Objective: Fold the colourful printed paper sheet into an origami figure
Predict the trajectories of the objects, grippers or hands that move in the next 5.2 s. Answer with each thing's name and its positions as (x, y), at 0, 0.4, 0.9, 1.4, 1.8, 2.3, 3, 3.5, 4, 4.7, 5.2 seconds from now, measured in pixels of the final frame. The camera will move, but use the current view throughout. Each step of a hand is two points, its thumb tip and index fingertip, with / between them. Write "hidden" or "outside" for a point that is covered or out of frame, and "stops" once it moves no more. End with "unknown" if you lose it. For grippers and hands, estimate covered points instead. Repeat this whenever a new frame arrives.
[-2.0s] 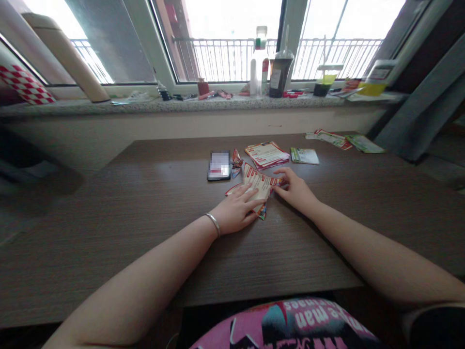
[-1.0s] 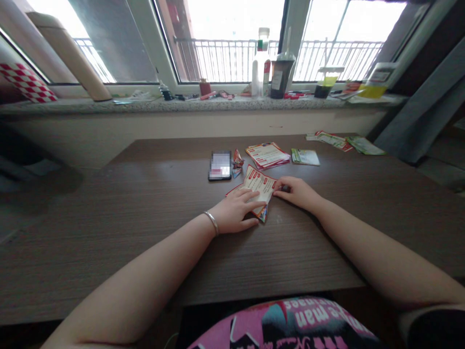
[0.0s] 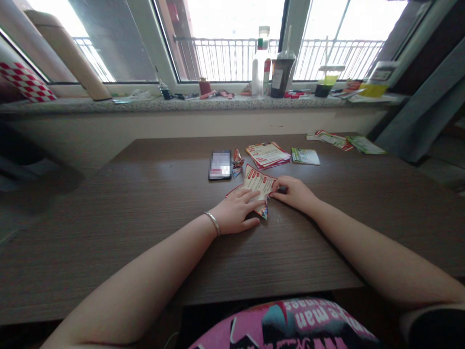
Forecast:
colourful printed paper sheet: (260, 188) (260, 189) (259, 190) (259, 190) (259, 189) (258, 198) (260, 198) (260, 201) (261, 197) (257, 191) (257, 191)
left hand: (260, 223)/(266, 203) (260, 223)/(265, 203) (262, 224)/(269, 207) (262, 224)/(269, 207) (261, 224)/(270, 207) (260, 222)/(257, 184) (259, 214)/(260, 181) (259, 213)/(265, 186) (258, 208)/(261, 186) (261, 198)/(257, 187) (259, 195)/(259, 191)
right hand: (271, 194)/(274, 194) (273, 192)/(277, 193) (272, 194)/(274, 195) (273, 189)/(272, 187) (275, 187)/(274, 187) (271, 194)/(273, 186) (272, 204)/(273, 203) (272, 200)/(271, 201) (270, 198)/(269, 195) (269, 196)/(263, 191) (269, 194)/(264, 191)

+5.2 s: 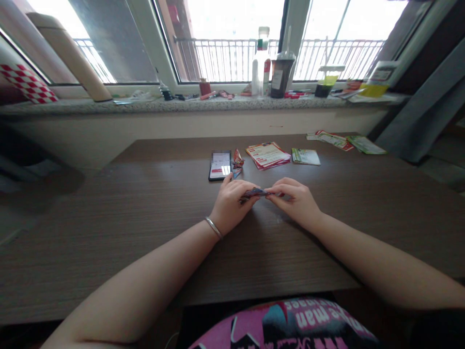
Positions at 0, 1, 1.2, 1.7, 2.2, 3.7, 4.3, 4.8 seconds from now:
colourful printed paper sheet: (256, 193) (258, 186) (259, 187) (259, 186) (261, 184) (260, 186) (261, 194) (263, 192)
left hand: (258, 197)/(259, 193) (259, 195)/(257, 187) (259, 194)/(258, 192) (262, 196)/(262, 195) (257, 191)/(257, 191) (253, 195)/(255, 196) (252, 197)/(251, 200) (260, 199)/(259, 199)

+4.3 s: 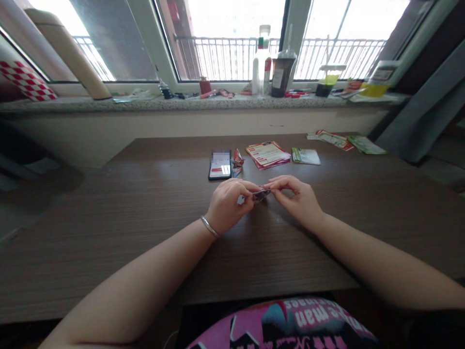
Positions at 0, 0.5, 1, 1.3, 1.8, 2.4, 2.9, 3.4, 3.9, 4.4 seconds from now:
colourful printed paper sheet: (261, 193) (263, 191) (263, 188) (262, 187) (259, 185) (259, 186) (258, 185) (261, 183) stops
left hand: (252, 196)/(250, 199) (260, 198)/(259, 198) (260, 201)/(261, 201) (260, 202)/(260, 205) (259, 201)/(258, 205) (259, 200)/(258, 204) (258, 201)/(257, 204) (257, 199)/(259, 199) (248, 192)/(248, 193) (250, 194)/(253, 191)
right hand: (273, 190)/(271, 191) (271, 196)/(268, 197) (268, 199)/(265, 201) (268, 202)/(266, 204) (270, 197)/(268, 199) (270, 194)/(269, 197) stops

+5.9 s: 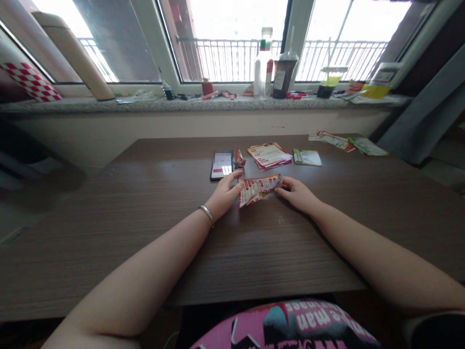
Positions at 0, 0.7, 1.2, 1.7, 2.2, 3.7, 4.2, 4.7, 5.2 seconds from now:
colourful printed paper sheet: (259, 189) (258, 196) (252, 194) (249, 193) (247, 197) (258, 192) stops
left hand: (242, 183)/(243, 173) (243, 189)/(247, 180) (238, 187)/(246, 179) (236, 189)/(238, 183) (241, 188)/(236, 186) (252, 203)/(251, 188) (252, 210)/(252, 187) (252, 201)/(250, 190) (251, 200)/(248, 190)
right hand: (274, 190)/(272, 189) (277, 187)/(273, 180) (275, 192)/(273, 191) (275, 193)/(273, 191) (273, 196)/(270, 195) (272, 192)/(281, 189) (274, 191)/(282, 189) (273, 192)/(280, 187) (272, 192)/(275, 185)

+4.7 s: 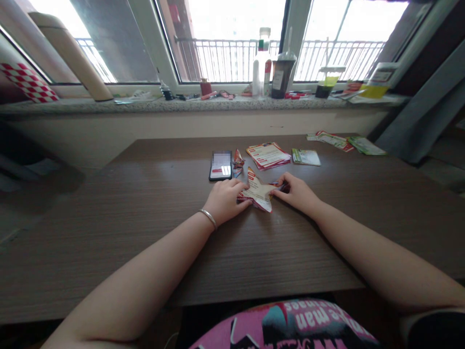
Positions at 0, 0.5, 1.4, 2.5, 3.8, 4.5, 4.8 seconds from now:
left hand: (251, 202)/(249, 190) (250, 200)/(247, 191) (248, 195)/(247, 187) (250, 191)/(245, 171) (255, 194)/(247, 177) (253, 191)/(250, 189) (252, 190)/(250, 190)

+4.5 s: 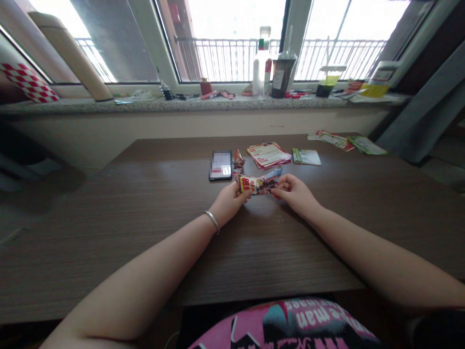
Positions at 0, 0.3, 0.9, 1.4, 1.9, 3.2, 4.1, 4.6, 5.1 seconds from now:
colourful printed paper sheet: (258, 184) (259, 186) (259, 184) (258, 187) (259, 186) (262, 189) stops
left hand: (253, 191)/(251, 190) (252, 191)/(251, 190) (253, 189)/(254, 186) (257, 192)/(256, 190) (260, 194)/(257, 192) (261, 202)/(262, 206) (259, 192)/(256, 188) (262, 194)/(257, 193) (261, 193)/(258, 194)
right hand: (270, 190)/(278, 186) (269, 193)/(278, 190) (269, 194)/(269, 189) (267, 193)/(270, 194) (264, 196)/(268, 191) (261, 204)/(257, 194) (266, 194)/(270, 195) stops

